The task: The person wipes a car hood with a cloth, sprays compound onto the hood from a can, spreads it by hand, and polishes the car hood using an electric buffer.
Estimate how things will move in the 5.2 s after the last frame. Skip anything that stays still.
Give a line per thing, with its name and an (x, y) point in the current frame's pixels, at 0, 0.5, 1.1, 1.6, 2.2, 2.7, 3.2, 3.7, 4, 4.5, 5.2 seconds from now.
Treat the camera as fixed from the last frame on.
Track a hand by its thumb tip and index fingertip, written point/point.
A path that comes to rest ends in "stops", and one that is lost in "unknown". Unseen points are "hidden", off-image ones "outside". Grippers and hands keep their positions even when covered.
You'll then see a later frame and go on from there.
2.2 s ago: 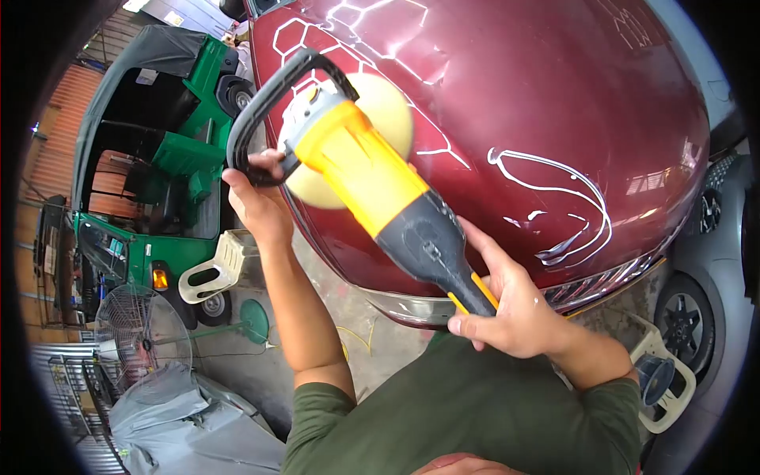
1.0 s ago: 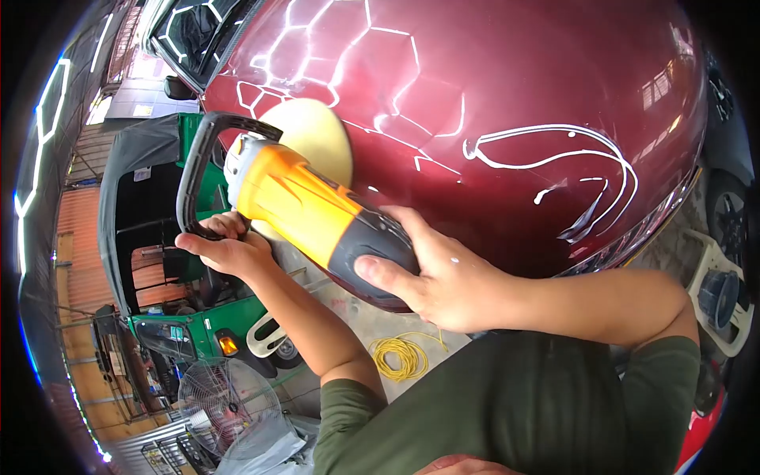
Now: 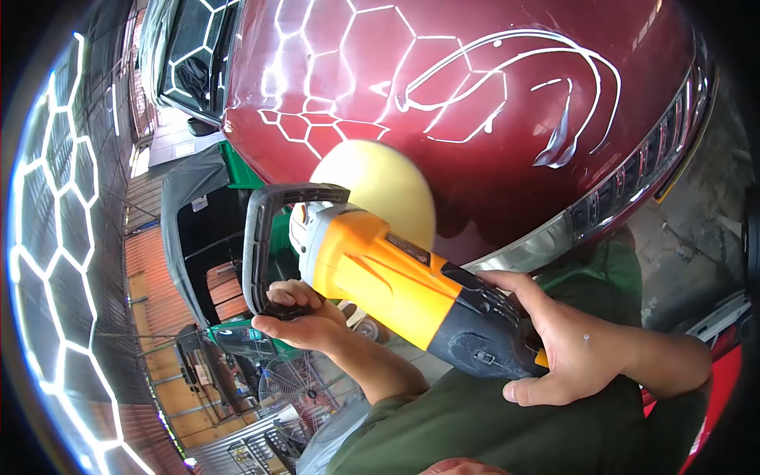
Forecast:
yellow and black electric buffer: (362, 258) (336, 244) (319, 226) (337, 241) (344, 236) (261, 190) (263, 194) (373, 280) (452, 315) (434, 305) (282, 222)
left hand: (245, 329)/(291, 303) (226, 303)/(262, 288) (211, 276)/(251, 266) (220, 290)/(262, 279) (218, 287)/(262, 272) (184, 230)/(217, 226) (188, 233)/(222, 228) (248, 314)/(291, 300) (316, 366)/(360, 340) (307, 359)/(347, 329) (201, 260)/(236, 262)
right hand: (508, 390)/(488, 270) (465, 359)/(444, 255) (432, 347)/(411, 236) (444, 363)/(427, 255) (463, 371)/(446, 251) (317, 274)/(319, 194) (325, 285)/(326, 205) (482, 392)/(466, 292) (558, 411)/(545, 321) (536, 409)/(531, 316) (360, 309)/(344, 226)

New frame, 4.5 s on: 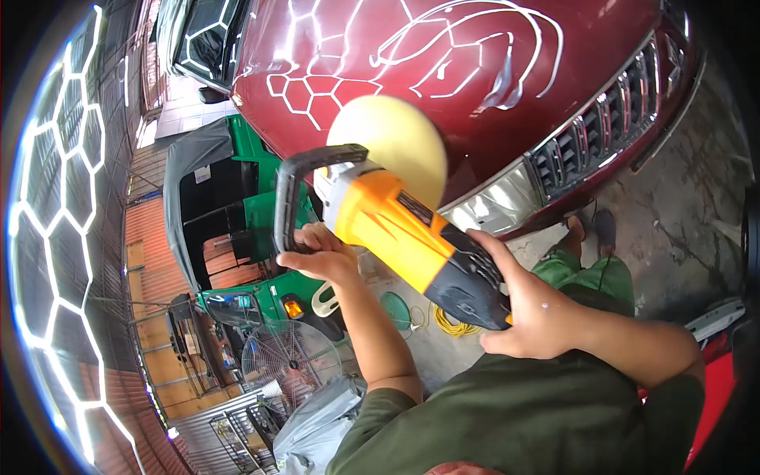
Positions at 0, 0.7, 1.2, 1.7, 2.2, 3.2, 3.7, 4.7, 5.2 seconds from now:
yellow and black electric buffer: (385, 215) (271, 155) (275, 143) (277, 173) (281, 152) (278, 166) (268, 156) (238, 119) (271, 137)
left hand: (271, 266)/(313, 249) (198, 189)/(228, 196) (200, 181)/(233, 185) (209, 210)/(240, 215) (203, 187)/(237, 189) (207, 203)/(236, 204) (201, 189)/(230, 193) (186, 146)/(211, 152) (194, 167)/(228, 171)
right hand: (486, 336)/(477, 232) (321, 216)/(321, 157) (324, 206)/(326, 146) (326, 228)/(324, 167) (335, 225)/(332, 154) (329, 227)/(325, 165) (311, 208)/(310, 152) (260, 161)/(273, 125) (328, 228)/(332, 147)

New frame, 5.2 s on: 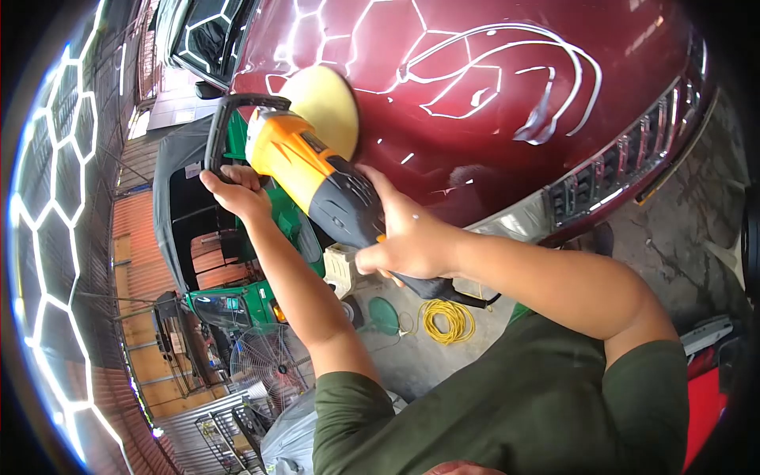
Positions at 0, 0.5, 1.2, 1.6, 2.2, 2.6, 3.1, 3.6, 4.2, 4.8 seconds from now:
yellow and black electric buffer: (290, 152) (416, 274) (504, 373) (651, 304) (694, 199) (606, 235) (644, 228) (640, 243) (599, 274) (676, 228)
left hand: (198, 176)/(235, 182) (316, 303)/(343, 309) (453, 413)/(455, 417) (650, 375)/(615, 376) (727, 212)/(689, 192) (581, 281)/(542, 273) (639, 279)/(597, 264) (648, 285)/(608, 267) (581, 319)/(543, 301) (685, 242)/(648, 243)
right hand: (361, 262)/(359, 171) (511, 343)/(505, 279) (570, 400)/(567, 347) (665, 356)/(670, 298) (673, 286)/(680, 272) (626, 308)/(636, 289) (635, 306)/(646, 285) (622, 312)/(631, 296) (597, 326)/(615, 271) (657, 284)/(664, 241)

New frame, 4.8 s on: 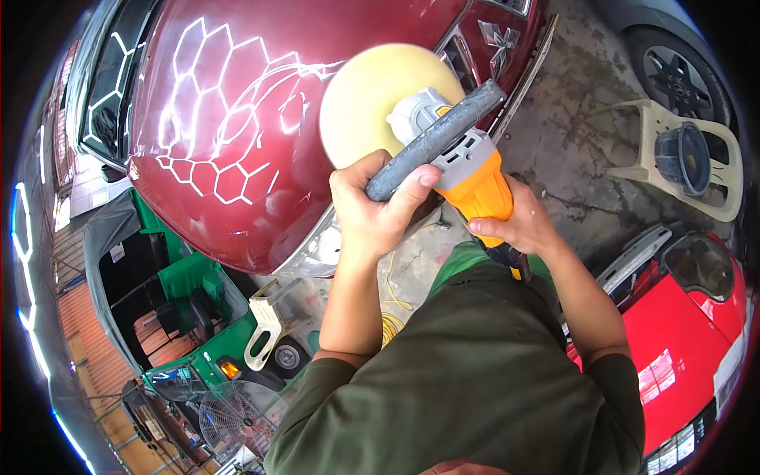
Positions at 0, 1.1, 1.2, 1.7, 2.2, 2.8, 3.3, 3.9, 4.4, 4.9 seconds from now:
yellow and black electric buffer: (457, 164) (418, 222) (415, 225) (404, 246) (379, 274) (387, 271) (462, 187) (372, 243) (331, 269) (316, 240)
left hand: (436, 172)/(404, 193) (397, 252)/(360, 262) (394, 257)/(358, 266) (382, 280)/(354, 284) (350, 319)/(336, 312) (359, 328)/(349, 309) (447, 190)/(406, 197) (345, 261)/(323, 274) (282, 312)/(291, 299) (248, 296)/(276, 276)
right hand: (471, 227)/(478, 182) (434, 270)/(441, 226) (432, 273)/(438, 230) (420, 288)/(427, 248) (405, 311)/(411, 264) (415, 308)/(424, 262) (470, 236)/(479, 197) (396, 286)/(401, 245) (364, 307)/(374, 263) (355, 278)/(365, 213)

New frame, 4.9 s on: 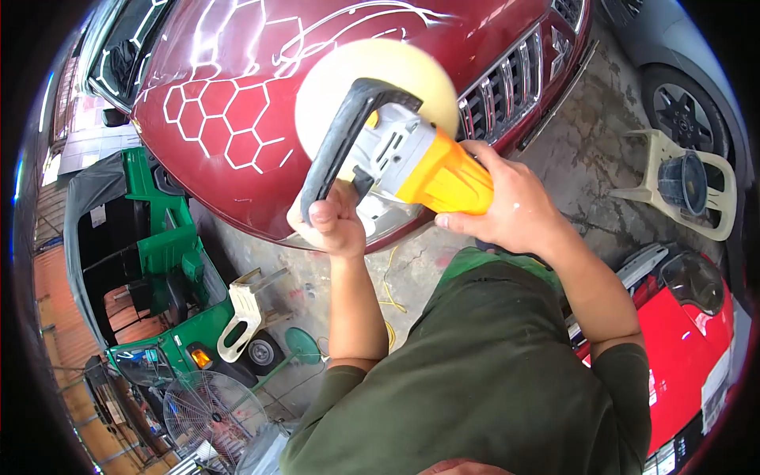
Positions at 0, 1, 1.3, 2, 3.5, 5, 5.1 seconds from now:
yellow and black electric buffer: (416, 163) (461, 92) (419, 59) (339, 56) outside (307, 115) (283, 113)
left hand: (314, 215)/(336, 211) (387, 89)/(379, 120) (328, 20)/(338, 50) (204, 83)/(244, 121) (165, 67)/(217, 66) (196, 179)/(241, 199) (176, 177)/(220, 195)
right hand: (447, 220)/(465, 152) (486, 159)/(493, 114) (437, 118)/(452, 87) (415, 101)/(389, 30) (325, 5)/outside (385, 151)/(362, 73) (365, 151)/(343, 74)

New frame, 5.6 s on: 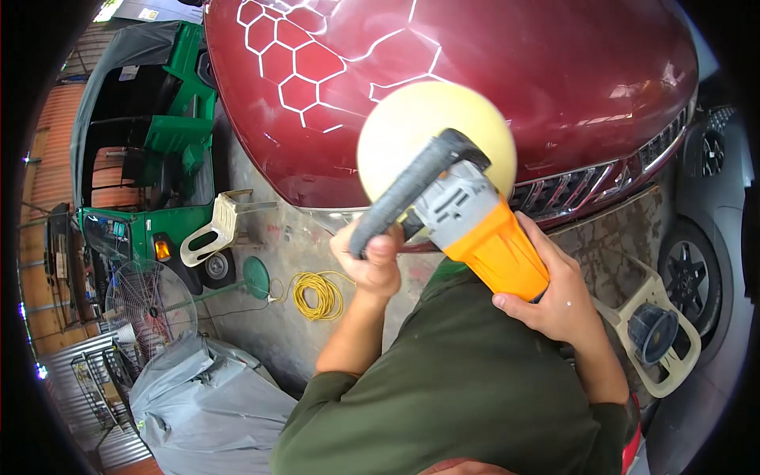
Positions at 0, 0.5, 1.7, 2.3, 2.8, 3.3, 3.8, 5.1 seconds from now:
yellow and black electric buffer: (471, 221) (575, 214) (576, 230) (572, 229) (508, 237) (468, 242) (579, 242) (485, 256)
left hand: (379, 245)/(381, 255) (571, 202)/(527, 205) (551, 226)/(505, 221) (542, 447)/(594, 350) (444, 263)/(423, 231) (396, 276)/(384, 270) (576, 238)/(534, 225) (457, 296)/(428, 262)
right hand: (501, 297)/(523, 215) (564, 283)/(576, 251) (595, 301)/(551, 243) (574, 300)/(535, 240) (545, 299)/(504, 240) (510, 294)/(462, 250) (585, 301)/(553, 244) (498, 311)/(472, 262)

